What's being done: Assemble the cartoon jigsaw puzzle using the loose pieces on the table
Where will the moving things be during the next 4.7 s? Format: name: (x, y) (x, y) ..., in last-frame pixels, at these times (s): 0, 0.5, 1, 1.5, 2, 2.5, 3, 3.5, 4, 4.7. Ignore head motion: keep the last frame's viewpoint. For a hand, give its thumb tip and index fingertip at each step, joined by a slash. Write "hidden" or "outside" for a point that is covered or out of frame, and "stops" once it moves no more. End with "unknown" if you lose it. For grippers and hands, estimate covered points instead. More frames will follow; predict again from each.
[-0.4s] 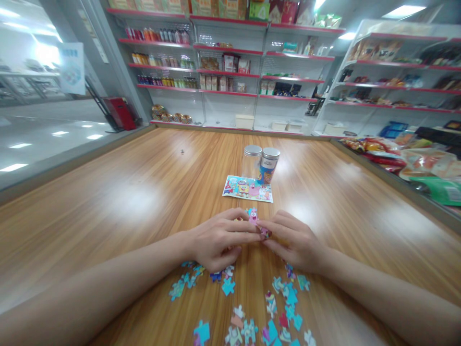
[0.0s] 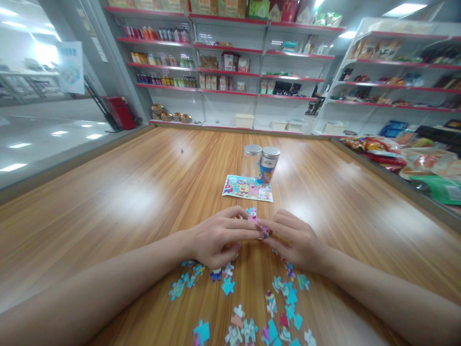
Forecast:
small pink puzzle piece: (264, 231) (263, 229) (265, 228) (265, 225) (267, 218) (265, 221) (265, 220) (267, 222) (269, 222) (266, 219)
left hand: (237, 245)/(271, 238) (238, 246)/(271, 241) (237, 249)/(271, 235) (237, 239)/(264, 231) (240, 230)/(256, 232) stops
right hand: (268, 239)/(257, 222) (268, 237)/(257, 222) (269, 235)/(261, 222) (265, 236)/(263, 222) (267, 222)/(266, 216) (276, 217)/(268, 216) (270, 221)/(265, 219) (272, 220)/(265, 219) (274, 219)/(268, 215) (269, 221)/(269, 218)

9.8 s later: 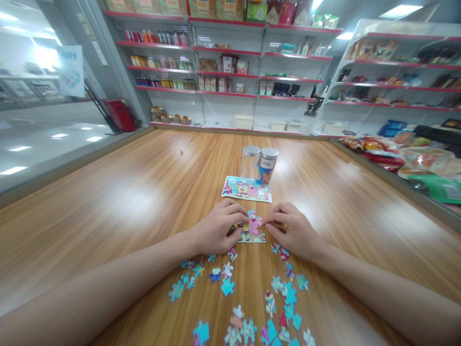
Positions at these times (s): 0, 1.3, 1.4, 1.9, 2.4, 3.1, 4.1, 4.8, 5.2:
left hand: (240, 230)/(252, 226) (241, 230)/(252, 225) (241, 230)/(252, 226) (241, 230)/(253, 225) (235, 218)/(239, 222) (238, 221)/(238, 227) (239, 223)/(241, 230) (238, 220)/(241, 226) (239, 223)/(244, 227)

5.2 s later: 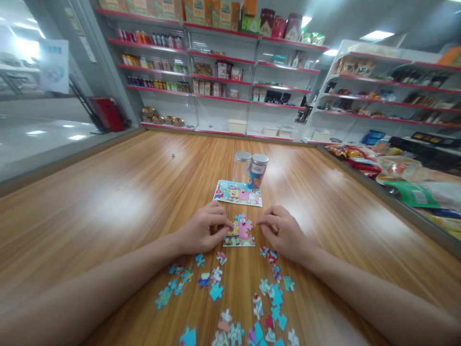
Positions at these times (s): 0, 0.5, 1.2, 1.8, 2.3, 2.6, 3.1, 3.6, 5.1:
peach and white puzzle piece: (225, 321) (225, 321) (225, 321) (225, 321) (225, 321) (225, 321) (225, 321) (230, 318) (243, 267)
left hand: (230, 227)/(235, 231) outside/(268, 286) outside/(267, 287) outside/(262, 293) outside/(260, 292) (224, 341)/(254, 287) outside/(233, 293) (229, 327)/(229, 287) (240, 266)/(245, 263)

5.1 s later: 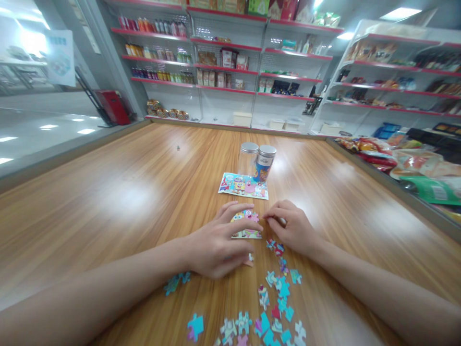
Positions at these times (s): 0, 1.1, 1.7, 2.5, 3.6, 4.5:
plain pink puzzle piece: (243, 341) (243, 341) (243, 341) (243, 341) (243, 341) (236, 322)
left hand: (245, 257)/(251, 254) (239, 236)/(246, 239) (240, 237)/(247, 240) (233, 233)/(244, 237) (222, 258)/(197, 246) (226, 258)/(198, 248)
right hand: (270, 217)/(263, 219) (282, 284)/(270, 297) (275, 297)/(273, 310) unknown

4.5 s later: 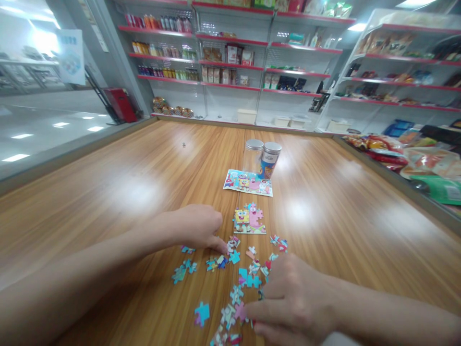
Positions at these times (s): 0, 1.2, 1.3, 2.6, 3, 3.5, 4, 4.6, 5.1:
plain pink puzzle piece: (240, 311) (246, 301) (247, 301) (255, 277) (255, 276) (256, 273) (265, 227) (257, 223) (257, 224)
left hand: (231, 252)/(204, 242) (243, 230)/(250, 223) (242, 231)/(250, 223) (243, 262)/(260, 233) (252, 258)/(260, 236) (246, 240)/(255, 241) (245, 236)/(253, 235) stops
right hand: (263, 331)/(251, 321) (250, 304)/(252, 300) (247, 303)/(252, 293) (261, 280)/(262, 276) (271, 273)/(277, 274) (260, 276)/(265, 276) (265, 233)/(269, 235) (264, 222)/(261, 224) (264, 223)/(261, 224)

